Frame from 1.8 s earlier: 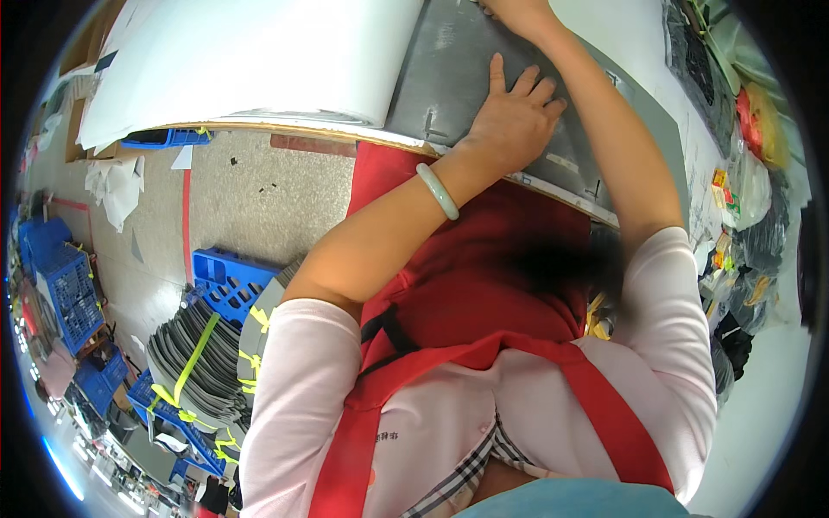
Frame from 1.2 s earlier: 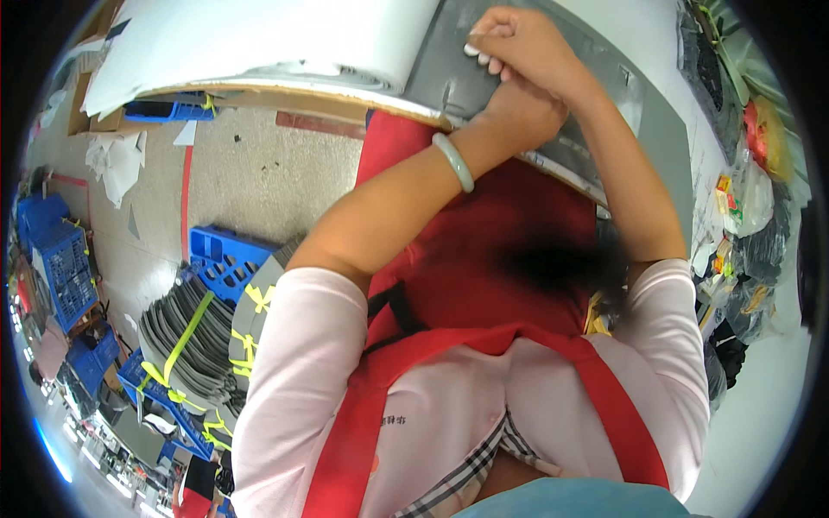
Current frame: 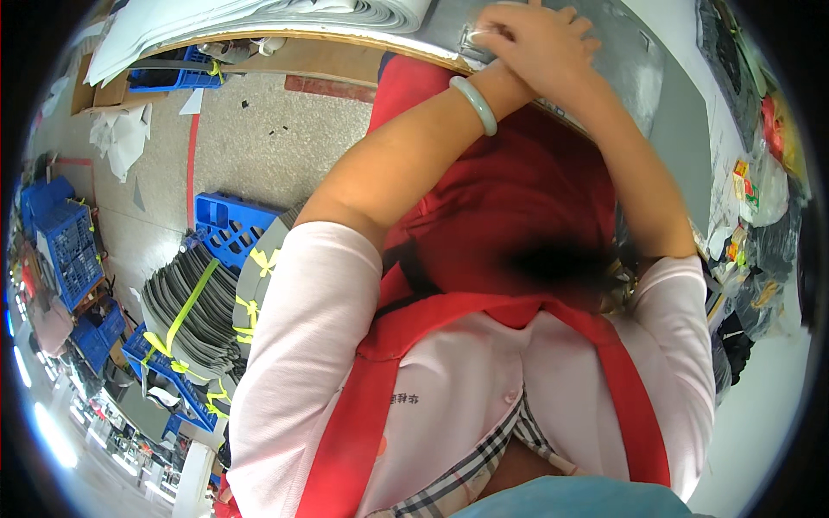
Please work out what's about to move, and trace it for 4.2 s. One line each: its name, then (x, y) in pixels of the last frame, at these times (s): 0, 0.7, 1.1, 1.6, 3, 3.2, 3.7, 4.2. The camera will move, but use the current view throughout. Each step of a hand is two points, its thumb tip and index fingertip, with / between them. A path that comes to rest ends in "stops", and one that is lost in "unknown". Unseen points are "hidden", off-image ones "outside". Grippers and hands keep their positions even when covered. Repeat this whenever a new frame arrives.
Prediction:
gray slotted marking template: (604, 49) (585, 42) (595, 53) (600, 56) (561, 64) (582, 69) (609, 50) (650, 32)
white tailor's chalk: (471, 35) (666, 73) (714, 123) (729, 114) hidden hidden hidden hidden
long gray sheet with white backing: (685, 136) (685, 136) (685, 136) (685, 136) (580, 107) (570, 97) (514, 55) outside
left hand: (582, 70)/(586, 44) (580, 56)/(583, 37) (588, 200)/(608, 200) (553, 99)/(552, 86) (536, 91)/(551, 78) (505, 73)/(536, 63) (658, 123)/(669, 108) unknown
right hand: (489, 27)/(495, 19) (673, 79)/(665, 74) (708, 119)/(704, 106) (726, 117)/(723, 104) (708, 111)/(695, 89) (718, 128)/(712, 106) (728, 146)/(716, 111) (727, 151)/(714, 126)

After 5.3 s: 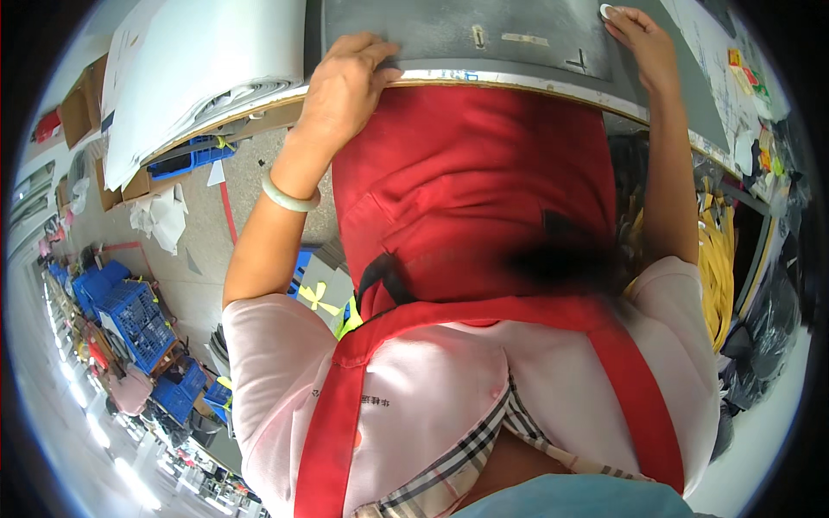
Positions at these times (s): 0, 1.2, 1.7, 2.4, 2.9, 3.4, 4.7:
gray slotted marking template: (473, 19) (464, 32) (462, 25) (457, 24) (462, 6) stops
white tailor's chalk: (605, 12) (605, 29) hidden hidden (603, 23) (567, 68) outside
left hand: (392, 69)/(390, 49) (389, 68)/(380, 57) (385, 70)/(374, 59) (382, 69)/(370, 58) (510, 29)/(507, 22) (501, 22)/(506, 5) (500, 29)/(507, 8)
right hand: (614, 13)/(608, 12) (612, 23)/(608, 24) (601, 16)/(599, 18) (592, 17)/(591, 23) (608, 25)/(605, 24) (572, 68)/(573, 63) outside

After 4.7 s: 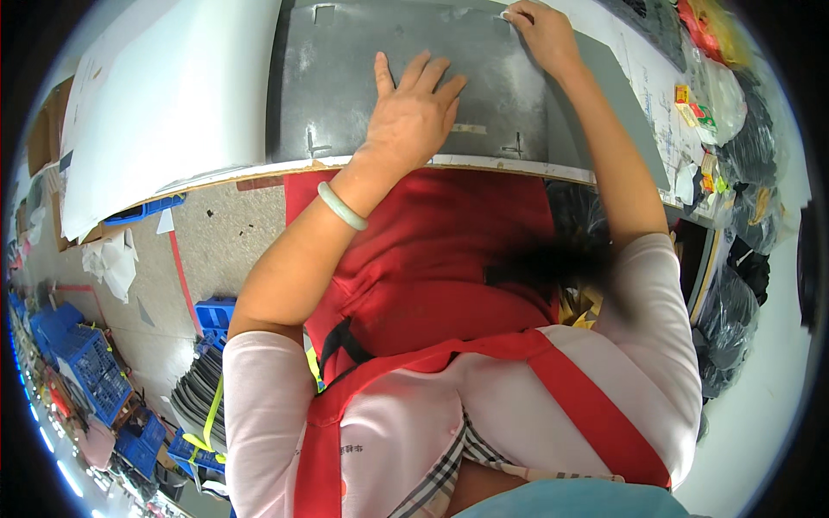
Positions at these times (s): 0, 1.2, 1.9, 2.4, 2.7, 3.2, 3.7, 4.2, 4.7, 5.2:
white tailor's chalk: (505, 16) (506, 17) (511, 20) (354, 5) (324, 10) (329, 57) (337, 113) (331, 120) (334, 130) (548, 49)
left hand: (450, 101)/(459, 78) (453, 98)/(461, 75) (451, 96)/(458, 72) (461, 102)/(463, 72) (465, 102)/(464, 71) (466, 103)/(463, 72) (471, 106)/(469, 71) (482, 103)/(474, 73) (462, 97)/(461, 69) (468, 93)/(462, 71)
right hand: (508, 17)/(515, 16) (506, 17)/(509, 17) (511, 12)/(516, 17) outside (322, 2)/outside outside/(338, 2) (329, 101)/(339, 99) (332, 133)/(338, 124) (341, 129)/(349, 121) (548, 49)/(552, 48)

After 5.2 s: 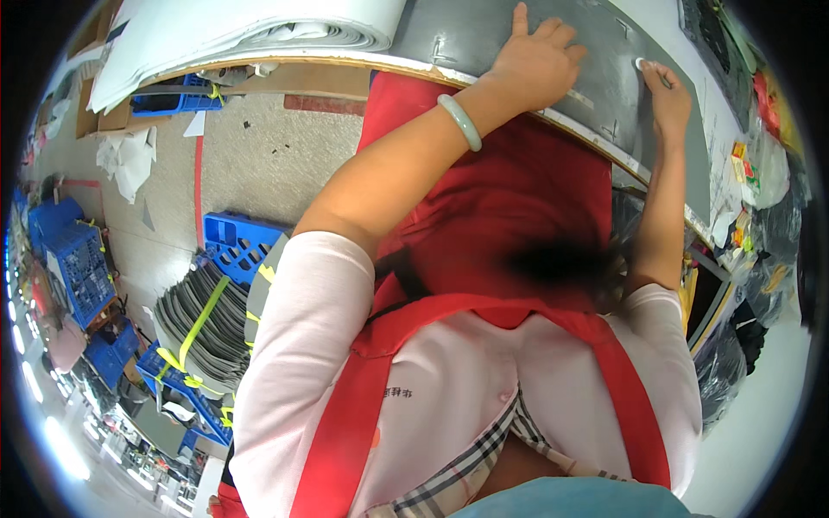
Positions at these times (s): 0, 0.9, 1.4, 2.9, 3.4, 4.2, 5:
gray slotted marking template: (544, 45) (604, 62) (579, 60) (563, 63) (564, 66) (621, 60) (643, 33)
white tailor's chalk: (641, 63) (720, 91) hidden hidden hidden hidden (710, 144)
long gray sheet with white backing: (696, 149) (696, 149) (559, 96) (566, 97) (569, 103) (472, 65) outside
left hand: (575, 70)/(573, 50) (536, 98)/(533, 82) (537, 99)/(534, 80) (538, 92)/(535, 90) (541, 96)/(547, 93) (639, 138)/(653, 126) unknown
right hand: (642, 63)/(643, 64) (721, 95)/(715, 77) (682, 83)/(672, 65) (663, 77)/(652, 62) (664, 77)/(651, 62) (697, 114)/(687, 96) (704, 137)/(688, 114)

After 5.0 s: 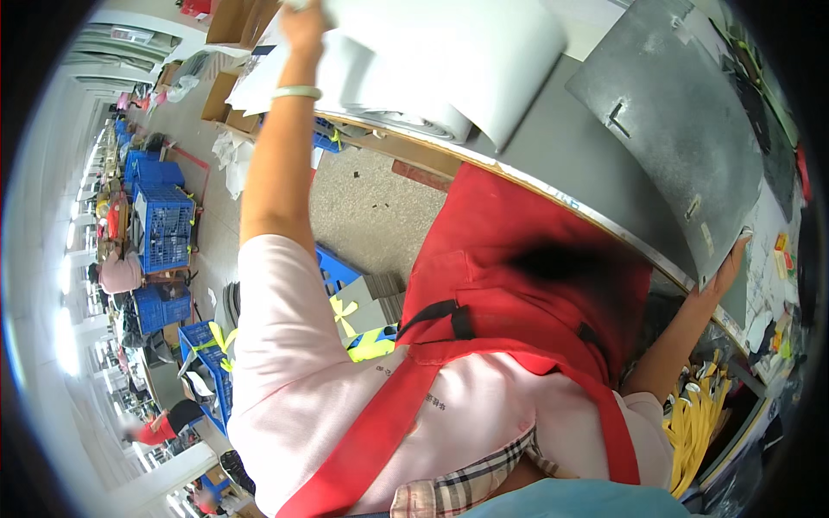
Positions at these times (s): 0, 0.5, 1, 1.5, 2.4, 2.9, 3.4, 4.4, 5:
gray slotted marking template: (674, 123) (596, 128) (592, 146) (576, 159) (571, 160) (575, 155) (576, 156) (575, 137) (575, 137)
white tailor's chalk: (747, 232) (720, 202) (688, 175) (681, 186) hidden hidden hidden (649, 207) (645, 220)
long gray sheet with white backing: (453, 52) (360, 61) (402, 61) stops
left hand: (296, 4)/(285, 10) (250, 87)/(224, 95) (535, 161)/(533, 140) (511, 170)/(512, 152) (509, 167)/(505, 153) (506, 166)/(503, 152) (508, 167)/(504, 152) (600, 160)/(604, 151) (603, 161)/(611, 147)
right hand: (740, 226)/(728, 203) (691, 155)/(688, 149) (692, 176)/(689, 173) (686, 191)/(683, 191) (681, 187)/(678, 188) (675, 183)/(674, 183) (669, 185)/(667, 189) (652, 211)/(654, 206) (646, 219)/(648, 216)

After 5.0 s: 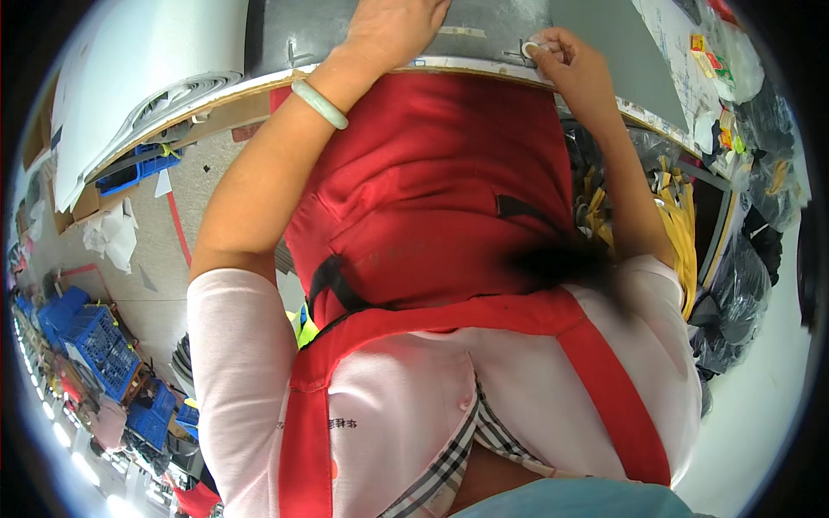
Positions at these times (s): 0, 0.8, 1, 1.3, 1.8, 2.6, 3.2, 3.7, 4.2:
white tailor's chalk: (528, 49) outside outside outside outside outside (315, 28) (315, 56) (334, 40)
left hand: (444, 4)/outside (444, 11)/outside (442, 11)/outside (446, 11)/outside (446, 10)/outside (462, 14)/outside (466, 22)/outside (471, 21)/outside (471, 12)/outside
right hand: (529, 48)/(531, 45) outside outside outside outside outside (316, 12)/(328, 10) (309, 48)/(315, 38) (334, 38)/(340, 28)

